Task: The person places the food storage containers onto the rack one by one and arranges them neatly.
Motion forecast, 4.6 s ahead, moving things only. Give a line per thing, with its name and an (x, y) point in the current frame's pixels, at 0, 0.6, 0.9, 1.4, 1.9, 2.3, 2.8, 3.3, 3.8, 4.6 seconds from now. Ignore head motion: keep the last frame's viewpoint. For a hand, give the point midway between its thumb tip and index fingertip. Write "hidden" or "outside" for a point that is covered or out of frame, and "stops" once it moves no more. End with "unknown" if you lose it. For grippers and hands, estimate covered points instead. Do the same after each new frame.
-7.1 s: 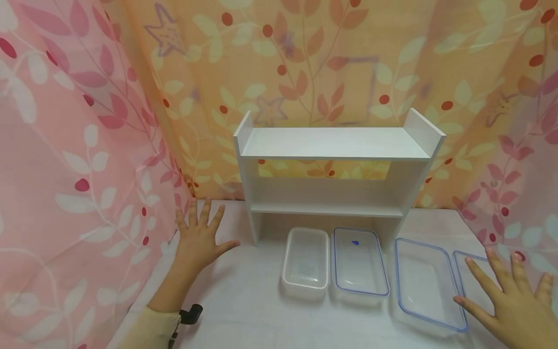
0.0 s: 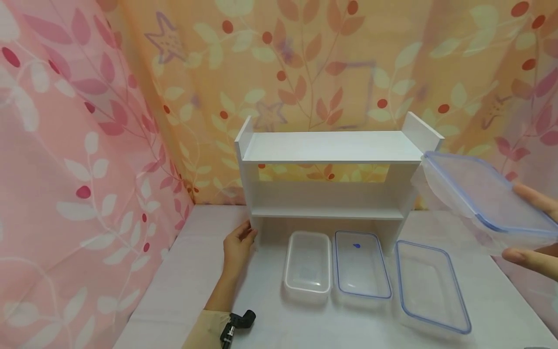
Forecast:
smaller clear container with blue-rimmed lid: hidden (443, 182) (422, 171) (394, 157) (367, 151) (351, 146) (332, 138) (317, 131) (301, 128) (279, 130)

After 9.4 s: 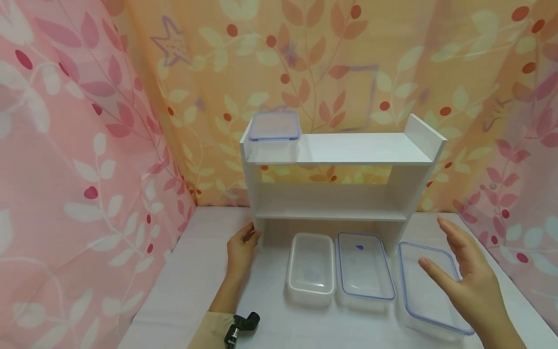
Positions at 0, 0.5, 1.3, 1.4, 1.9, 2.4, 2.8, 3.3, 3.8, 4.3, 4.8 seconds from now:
right hand: (434, 246) (455, 268) (465, 287) (465, 289) (461, 294) (459, 300) (452, 306) (448, 310) (449, 310) (451, 310) (453, 311)

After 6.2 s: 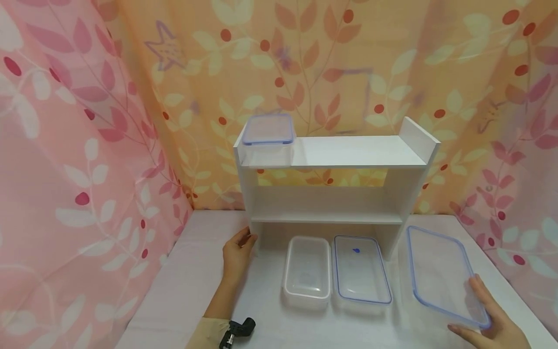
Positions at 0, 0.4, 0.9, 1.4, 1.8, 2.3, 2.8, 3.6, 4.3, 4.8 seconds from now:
large clear container with blue-rimmed lid: (444, 280) (445, 275) (448, 274) (448, 271) (445, 264) (443, 251) (442, 238) (429, 199) (425, 171) (409, 154)
right hand: (466, 304) (466, 300) (473, 299) (477, 297) (476, 290) (480, 277) (483, 263) (471, 219) (468, 179) (442, 158)

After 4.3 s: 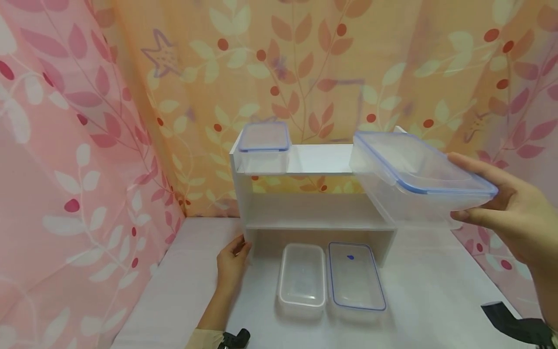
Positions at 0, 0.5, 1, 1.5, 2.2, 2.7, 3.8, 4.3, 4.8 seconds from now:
large clear container with blue-rimmed lid: (417, 177) (401, 161) (388, 151) (386, 146) (379, 144) (373, 144) stops
right hand: (457, 185) (432, 165) (416, 151) (410, 145) (399, 143) (392, 144) (396, 143) (412, 144) (427, 162)

